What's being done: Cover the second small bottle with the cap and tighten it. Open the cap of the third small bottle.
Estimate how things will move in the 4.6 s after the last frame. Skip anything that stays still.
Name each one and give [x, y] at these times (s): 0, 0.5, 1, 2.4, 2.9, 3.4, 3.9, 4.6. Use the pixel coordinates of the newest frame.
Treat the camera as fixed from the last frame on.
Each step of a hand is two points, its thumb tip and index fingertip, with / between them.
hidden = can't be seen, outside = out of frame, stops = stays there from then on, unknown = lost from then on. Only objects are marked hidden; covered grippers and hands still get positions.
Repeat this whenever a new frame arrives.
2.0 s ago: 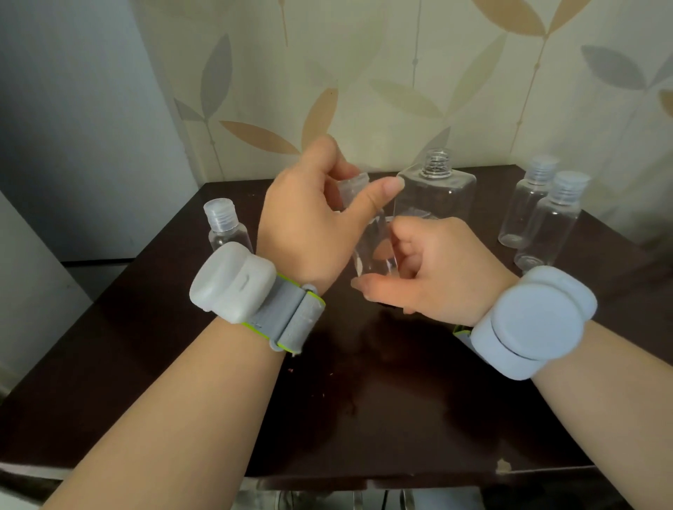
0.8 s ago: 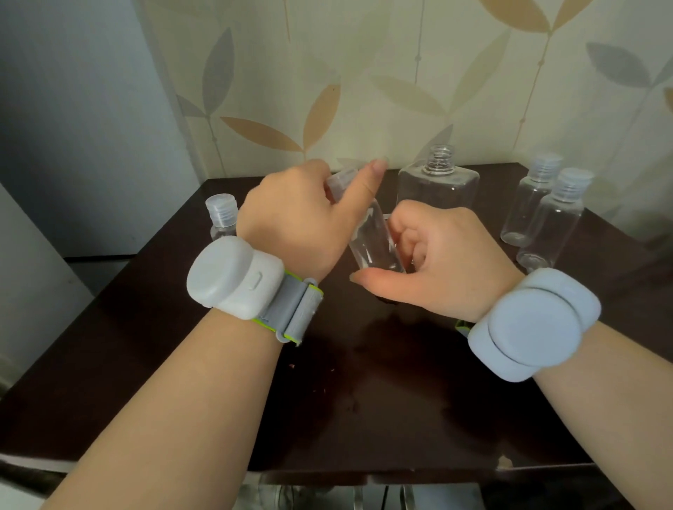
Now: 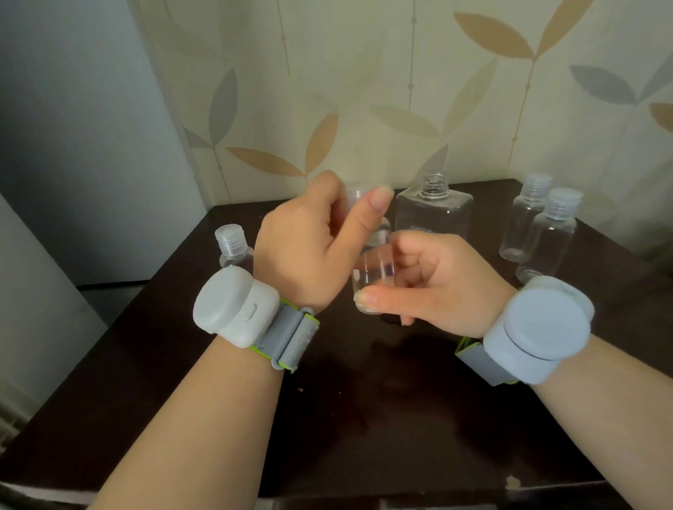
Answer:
small clear capped bottle: [371, 258] [283, 164] [192, 222] [206, 248] stops
small clear plastic bottle: [549, 238] [549, 238] [549, 238] [549, 238] [551, 236] [552, 187] [410, 280] [402, 281]
small translucent bottle cap: [563, 203] [563, 203] [563, 203] [563, 203] [565, 205] [591, 150] [403, 233] [396, 232]
left hand: [388, 190]/[341, 230] [300, 131]/[287, 131] [193, 195]/[185, 195] [220, 150]/[225, 126] [350, 200]/[360, 186] [366, 215]/[373, 206] [422, 237]/[420, 215] [420, 228]/[406, 224]
right hand: [357, 296]/[353, 269] [366, 288]/[357, 225] [365, 276]/[350, 247] [541, 188]/[606, 154] [524, 235]/[577, 213] [504, 173]/[558, 158] [363, 300]/[385, 255] [359, 285]/[378, 267]

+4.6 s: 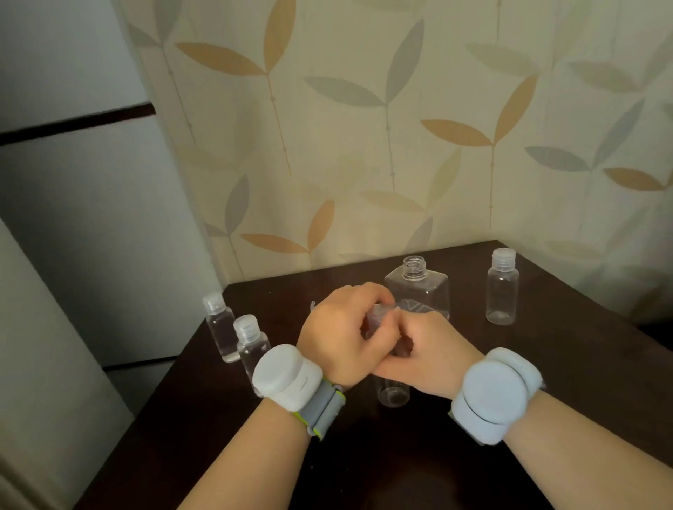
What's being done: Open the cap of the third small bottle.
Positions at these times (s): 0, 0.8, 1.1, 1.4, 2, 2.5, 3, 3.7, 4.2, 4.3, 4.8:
small clear plastic bottle: [388, 358] [400, 401] [399, 395] [397, 389] [396, 386] [396, 390] [396, 396] [402, 393] [399, 393] stops
small translucent bottle cap: [381, 314] [389, 337] [392, 346] [396, 355] [393, 344] [396, 346] [397, 348] [399, 350] [395, 346] stops
left hand: [399, 311]/[391, 302] [390, 361]/[385, 332] [413, 333]/[377, 342] [371, 352]/[411, 336] [387, 341]/[414, 289] [368, 345]/[410, 332] [404, 337]/[385, 327] [390, 355]/[417, 324] [405, 354]/[422, 286] [373, 358]/[424, 315] [390, 346]/[400, 320]
right hand: [356, 359]/[371, 343] [375, 386]/[388, 367] [385, 381]/[393, 336] [371, 386]/[386, 342] [373, 384]/[395, 368] [372, 384]/[391, 342] [382, 382]/[385, 341] [382, 384]/[392, 356] [376, 384]/[395, 366] [376, 382]/[398, 367] [375, 386]/[393, 365]

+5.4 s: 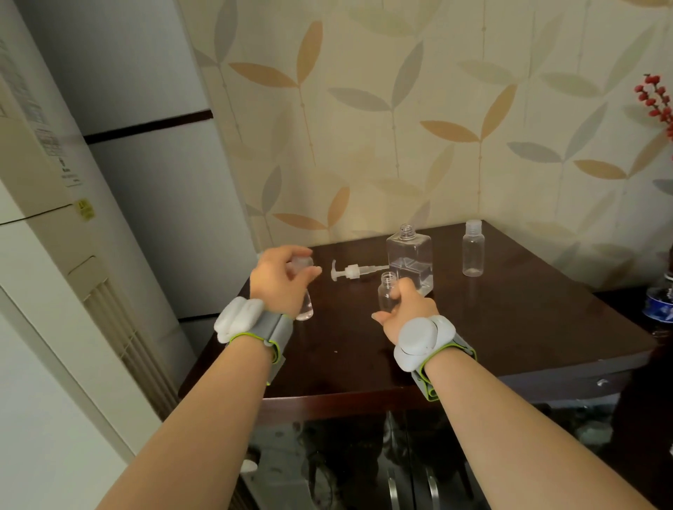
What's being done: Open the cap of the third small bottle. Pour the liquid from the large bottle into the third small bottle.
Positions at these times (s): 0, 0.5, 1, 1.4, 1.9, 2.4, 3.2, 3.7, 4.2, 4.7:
small clear plastic bottle: [389, 298] [390, 295] [390, 296] [389, 294] [391, 298] [367, 266] [379, 259] [374, 287] stops
small translucent bottle cap: [300, 267] [282, 312] [283, 326] [283, 328] [283, 331] [283, 331] [283, 331] hidden hidden hidden
large clear rectangular bottle: [410, 262] [410, 262] [410, 262] [410, 262] [410, 262] [410, 262] [411, 241] [404, 241] stops
left hand: [315, 264]/[311, 251] [289, 313]/[279, 304] [292, 329]/[287, 313] [323, 283]/[310, 284] [404, 303]/[382, 283] [381, 255]/[362, 256] [391, 253]/[375, 239] [392, 286]/[383, 271] [399, 282]/[384, 272] [396, 278]/[385, 270]
right hand: [381, 311]/[393, 297] [381, 310]/[394, 298] [381, 310]/[395, 297] [377, 308]/[392, 294] [386, 315]/[384, 295] [404, 268]/[449, 242] [398, 257]/[393, 224] [402, 258]/[391, 226] [406, 261]/[392, 230] [404, 261]/[390, 233]

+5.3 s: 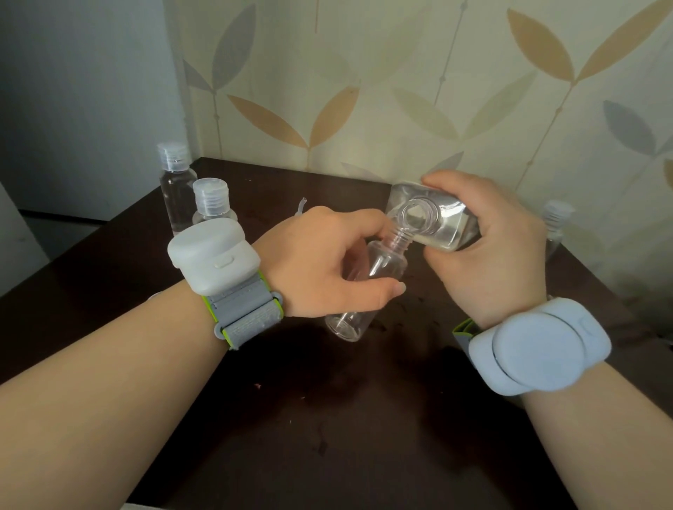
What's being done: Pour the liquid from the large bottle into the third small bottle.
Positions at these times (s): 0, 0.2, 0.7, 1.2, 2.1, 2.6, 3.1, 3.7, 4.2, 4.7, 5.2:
small clear plastic bottle: [369, 282] [365, 279] [351, 246] [350, 225] [353, 249] [352, 250] stops
large clear rectangular bottle: [432, 217] [432, 215] [439, 204] [443, 205] [443, 211] stops
left hand: [402, 282]/[396, 250] [401, 278]/[395, 250] [390, 242]/[364, 204] [373, 237]/[382, 192] [378, 257]/[398, 206] [379, 259]/[399, 205] [379, 258]/[398, 207] stops
right hand: [431, 234]/[420, 183] [429, 239]/[417, 184] [417, 231]/[455, 184] [437, 233]/[435, 169] [447, 235]/[429, 181] [451, 237]/[429, 180] [455, 237]/[431, 184] [456, 233]/[429, 185] stops

